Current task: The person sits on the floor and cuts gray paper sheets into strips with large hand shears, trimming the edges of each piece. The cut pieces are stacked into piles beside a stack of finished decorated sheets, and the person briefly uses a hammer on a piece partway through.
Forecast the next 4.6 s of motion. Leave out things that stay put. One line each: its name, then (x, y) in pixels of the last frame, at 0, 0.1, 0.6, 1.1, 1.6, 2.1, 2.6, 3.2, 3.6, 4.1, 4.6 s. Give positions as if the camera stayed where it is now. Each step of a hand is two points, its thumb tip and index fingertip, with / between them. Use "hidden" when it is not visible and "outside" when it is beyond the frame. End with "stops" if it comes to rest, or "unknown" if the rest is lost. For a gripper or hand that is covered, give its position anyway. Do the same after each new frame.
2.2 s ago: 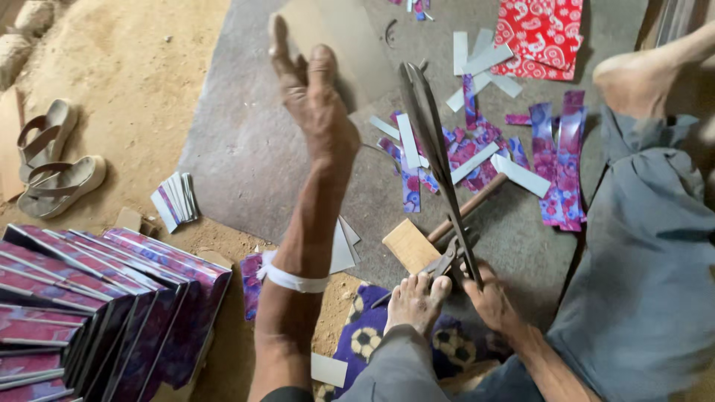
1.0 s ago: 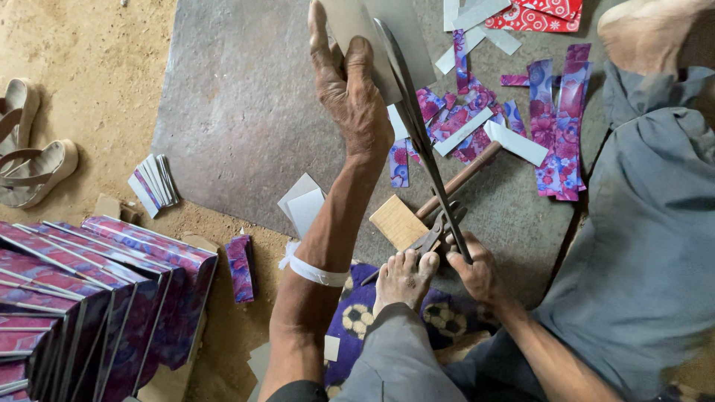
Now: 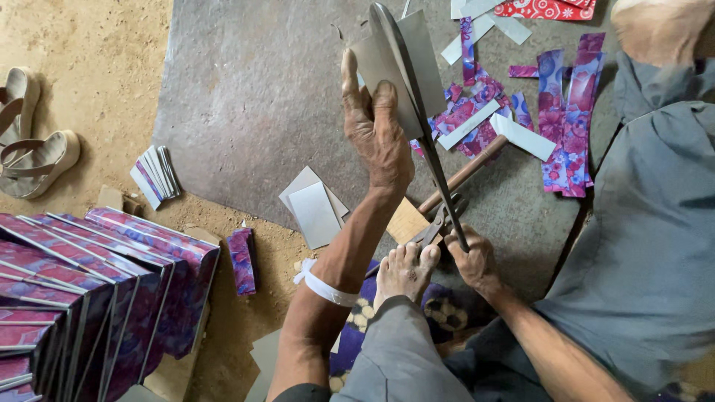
large metal shears: (422, 125) (422, 123) (432, 135) (400, 132) (400, 132) (400, 132) (400, 132) (400, 132) (400, 132) (431, 131) (434, 131)
gray sheet trimmed to a strip: (385, 69) (383, 67) (273, 146) (304, 217) (312, 201) (293, 200) (291, 212) stops
gray sheet trimmed to a strip: (314, 216) (314, 216) (314, 216) (314, 216) (317, 190) (338, 192) (380, 196) (429, 167) (437, 168) (276, 28) (335, 75)
left hand: (385, 88)/(348, 57) (388, 83)/(351, 51) (294, 156)/(270, 144) (319, 223)/(303, 216) (329, 204)/(321, 198) (298, 200)/(284, 194) (378, 184)/(384, 166) (383, 181)/(377, 156) (382, 180)/(377, 153) (314, 66)/(343, 49) (353, 86)/(370, 73)
right hand: (449, 238)/(450, 235) (446, 231)/(450, 231) (429, 260)/(439, 237) (331, 224)/(341, 200) (348, 198)/(354, 188) (371, 187)/(375, 183) (433, 197)/(445, 175) (421, 205)/(436, 181) (422, 205)/(432, 183) (459, 243)/(479, 216) (466, 253)/(467, 224)

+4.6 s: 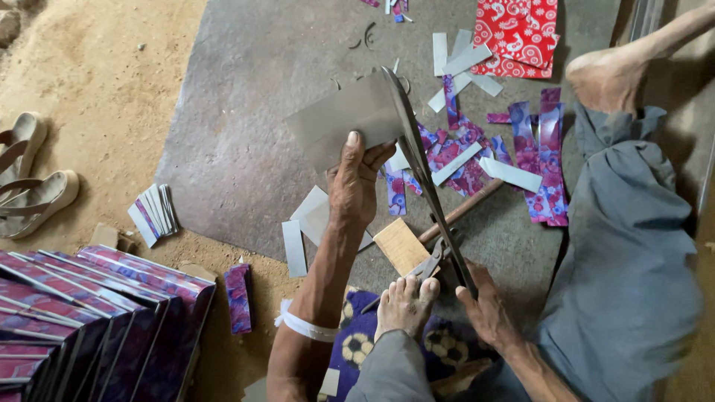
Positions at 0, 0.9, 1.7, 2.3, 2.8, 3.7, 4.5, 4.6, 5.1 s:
large metal shears: (423, 173) (416, 166) (406, 145) (418, 166) (422, 177) (420, 170) (406, 177) (409, 177) (431, 190)
gray sheet trimmed to a strip: (346, 119) (350, 130) (447, 219) (364, 18) (379, 88) (388, 103) (299, 202) (290, 223) (293, 260)
gray template strip: hidden hidden (420, 212) hidden hidden hidden hidden hidden (323, 253)
left hand: (351, 135)/(365, 124) (356, 150)/(371, 141) (427, 224)/(425, 194) outside (370, 96)/(328, 67) (379, 119)/(339, 88) (313, 215)/(294, 198) (303, 234)/(285, 221) (335, 259)/(319, 251)
right hand: (459, 289)/(458, 262) (443, 268)/(445, 268) (444, 256)/(435, 251) (447, 267)/(450, 259) (460, 294)/(462, 259) (451, 280)/(453, 258) (442, 271)/(448, 264) (450, 279)/(460, 260) (357, 255)/(358, 226)

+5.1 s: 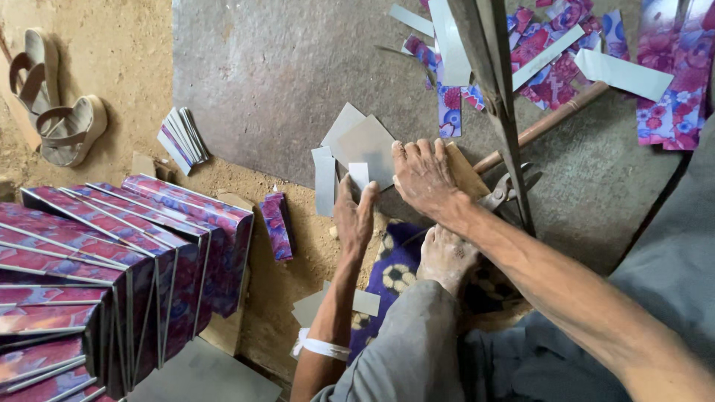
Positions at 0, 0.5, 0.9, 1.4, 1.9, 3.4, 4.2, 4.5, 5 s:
large metal shears: (499, 106) (499, 106) (499, 106) (499, 106) (477, 66) (480, 72) (481, 65) (479, 66) (492, 87)
gray rectangular sheet: (369, 148) (374, 158) (480, 167) (534, 147) outside (400, 26) (406, 24) (406, 27) (423, 79)
gray template strip: (359, 175) (347, 175) (440, 148) hidden hidden hidden hidden hidden hidden
left hand: (371, 184)/(354, 172) (360, 180)/(353, 171) (459, 161)/(435, 122) (490, 162)/(465, 112) outside (376, 1)/outside (368, 8)/outside (371, 3)/outside (401, 55)/outside
right hand: (397, 177)/(398, 143) (409, 170)/(409, 158) (502, 206)/(527, 149) (503, 212)/(546, 164) (501, 196)/(511, 184) (508, 207)/(510, 202) (507, 210)/(507, 205) (508, 206)/(508, 198) (516, 228)/(520, 191)

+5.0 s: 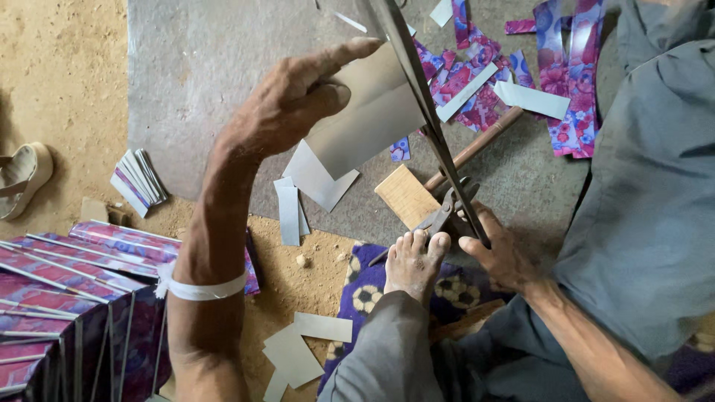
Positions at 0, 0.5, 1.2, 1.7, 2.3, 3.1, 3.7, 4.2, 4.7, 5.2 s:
large metal shears: (429, 117) (424, 107) (421, 104) (420, 109) stops
gray rectangular sheet: (363, 112) (366, 110) outside (374, 8) (382, 14) (417, 74) (453, 84) (489, 94) (486, 208) (471, 209)
gray template strip: hidden hidden hidden hidden hidden (316, 113) (247, 223) (387, 205) (470, 204) (458, 206)
narrow gray strip: hidden hidden hidden hidden hidden (318, 110) (299, 222) stops
left hand: (341, 92)/(365, 41) (344, 99)/(366, 42) (340, 9)/outside (351, 17)/outside (357, 45)/(302, 8) (334, 144)/(303, 118) (257, 228)/(259, 229) (378, 217)/(376, 217) (461, 212)/(449, 166) (445, 221)/(430, 176)
right hand: (465, 239)/(464, 206) (456, 221)/(452, 213) (469, 235)/(470, 198) (462, 229)/(460, 208) (460, 226)/(459, 203) (458, 221)/(463, 200) unknown

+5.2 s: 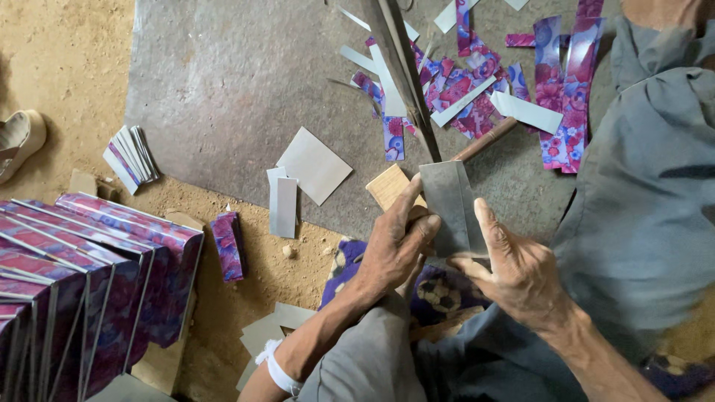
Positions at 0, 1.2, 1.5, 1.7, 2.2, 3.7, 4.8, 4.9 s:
large metal shears: (416, 106) (419, 112) (417, 109) (416, 106) (413, 101) (405, 77) stops
gray rectangular sheet: (456, 209) (351, 12) (355, 15) (354, 16) (358, 22) (272, 201) (274, 208) (274, 208)
gray rectangular sheet: (314, 165) (314, 165) (314, 165) (314, 165) (314, 165) (314, 165) (428, 158) (438, 163)
gray template strip: (446, 209) hidden hidden hidden hidden hidden (317, 213) (332, 215)
left hand: (432, 222)/(421, 177) (338, 30)/outside (343, 33)/outside (342, 31)/outside (343, 30)/outside (283, 209)/(262, 200) (313, 217)/(316, 205) (323, 217)/(330, 208)
right hand: (456, 265)/(483, 199) (458, 243)/(461, 209) (455, 244)/(459, 209) (450, 236)/(452, 211) (439, 215)/(442, 213) (357, 227)/(359, 188) (422, 191)/(417, 191) (430, 194)/(426, 190)

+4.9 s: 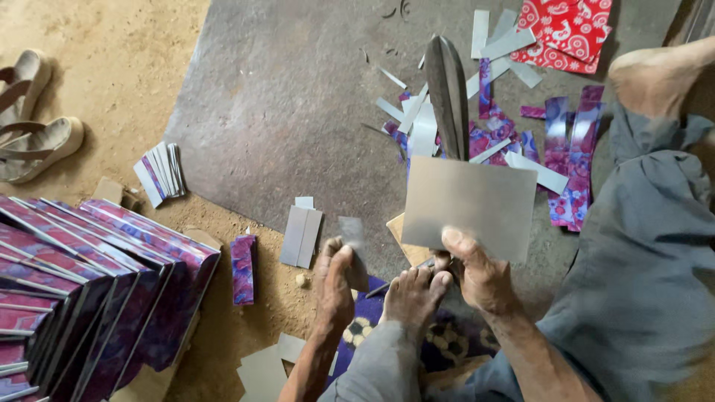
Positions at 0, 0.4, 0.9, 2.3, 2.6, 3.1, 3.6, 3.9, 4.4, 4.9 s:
large metal shears: (452, 123) (452, 123) (452, 123) (452, 123) (452, 123) (452, 123) (452, 123) (452, 123) (447, 155) (452, 160)
gray rectangular sheet: (469, 208) (480, 234) (466, 225) (462, 192) (461, 193) (461, 193) (461, 189) (440, 158) (351, 45) (376, 94)
gray template strip: (353, 248) (425, 250) (417, 229) (430, 212) (432, 210) (435, 206) (434, 203) (424, 186) (365, 86) hidden
left hand: (345, 249)/(351, 242) (415, 256)/(419, 245) (403, 225)/(403, 226) (414, 214)/(416, 192) (413, 212)/(414, 188) (409, 208)/(410, 187) (425, 217)/(416, 189) (415, 186)/(429, 185) (362, 82)/(380, 64) (384, 127)/(404, 116)
right hand: (454, 236)/(450, 233) (459, 268)/(453, 247) (505, 256)/(510, 223) (444, 245)/(458, 229) (438, 246)/(458, 230) (441, 243)/(454, 229) (440, 240)/(452, 226) (460, 265)/(481, 247) (462, 266)/(463, 256) (469, 288)/(471, 259)

